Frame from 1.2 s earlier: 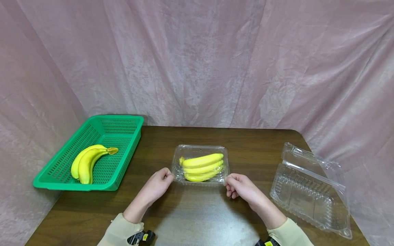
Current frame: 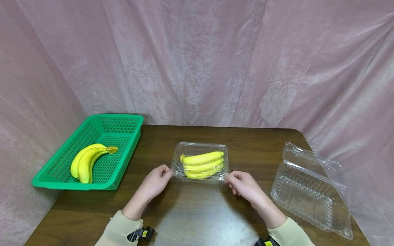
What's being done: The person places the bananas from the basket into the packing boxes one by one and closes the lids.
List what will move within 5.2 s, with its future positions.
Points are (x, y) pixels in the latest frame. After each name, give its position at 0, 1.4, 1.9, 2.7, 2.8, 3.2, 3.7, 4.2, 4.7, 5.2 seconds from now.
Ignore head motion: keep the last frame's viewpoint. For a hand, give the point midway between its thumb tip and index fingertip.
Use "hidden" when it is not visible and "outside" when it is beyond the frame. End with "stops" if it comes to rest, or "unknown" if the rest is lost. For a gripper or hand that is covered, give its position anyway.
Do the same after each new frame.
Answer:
clear plastic clamshell box: (201, 163) (201, 163) (200, 163) (200, 162) (199, 162) (197, 160) (194, 158) (190, 156) (187, 154) (187, 154)
bunch of three short-stemmed bananas: (203, 165) (203, 166) (203, 166) (202, 164) (201, 164) (199, 162) (196, 160) (192, 157) (189, 155) (189, 155)
left hand: (169, 173) (191, 172) (195, 177) (195, 177) unknown
right hand: (224, 180) (216, 175) (214, 179) (212, 178) (212, 177) (210, 175) (206, 172) (201, 169) (199, 166) (203, 171)

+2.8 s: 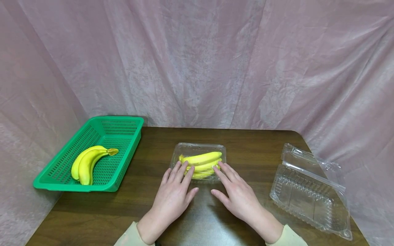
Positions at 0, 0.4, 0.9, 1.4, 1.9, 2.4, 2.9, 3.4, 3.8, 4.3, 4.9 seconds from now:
clear plastic clamshell box: (199, 163) (197, 161) (194, 160) (190, 157) (187, 156) (187, 155) (185, 153) (181, 149) (178, 145) (173, 142) (170, 137)
bunch of three short-stemmed bananas: (201, 165) (199, 163) (195, 161) (192, 158) (189, 156) (189, 156) (188, 155) (184, 151) (180, 146) (175, 142) (173, 138)
right hand: (211, 178) (209, 176) (206, 173) (201, 170) (198, 168) (203, 172) (201, 170) (198, 167) (194, 163) (189, 158) (185, 154)

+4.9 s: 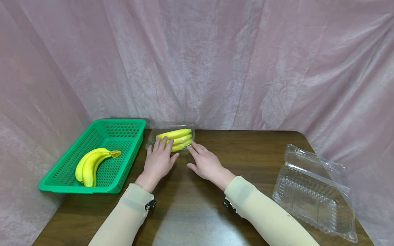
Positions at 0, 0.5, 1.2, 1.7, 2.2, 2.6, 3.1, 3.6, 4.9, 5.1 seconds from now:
left hand: (174, 147) (174, 145) (174, 145) (179, 146) (189, 151) (198, 153) (207, 155) (216, 159) (243, 173) (245, 174)
right hand: (187, 155) (186, 154) (186, 154) (193, 157) (207, 161) unknown

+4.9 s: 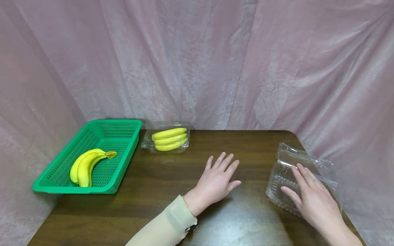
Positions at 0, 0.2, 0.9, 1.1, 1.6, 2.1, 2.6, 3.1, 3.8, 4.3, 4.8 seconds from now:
clear plastic clamshell box: (303, 184) (303, 184) (303, 184) (303, 184) (301, 184) (297, 183) (290, 181) (278, 176) (256, 168) (242, 165) (231, 163)
left hand: (237, 171) (239, 172) (253, 179) (258, 183) (266, 189) (267, 193) (264, 192) (254, 189) (235, 185) (222, 182) (212, 181)
right hand: (285, 175) (289, 178) (310, 186) (313, 190) (319, 194) (315, 193) (306, 191) (292, 186) (269, 179) (255, 174) unknown

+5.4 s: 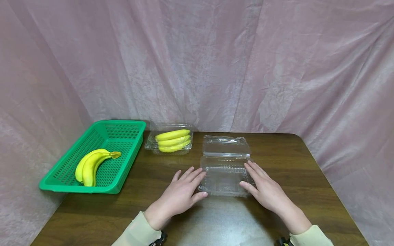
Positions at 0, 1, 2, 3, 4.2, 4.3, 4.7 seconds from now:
left hand: (204, 182) (201, 180) (169, 156) (137, 146) (107, 144) (105, 144) (100, 147)

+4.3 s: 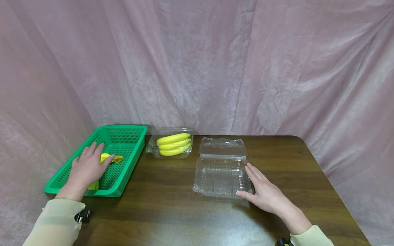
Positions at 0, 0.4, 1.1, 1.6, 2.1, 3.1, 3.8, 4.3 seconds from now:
bunch of curved long-stemmed bananas: (95, 167) (95, 167) (95, 167) (97, 167) (97, 167) hidden (99, 163) (100, 151)
left hand: (107, 148) (102, 151) (97, 159) (97, 163) (93, 167) unknown

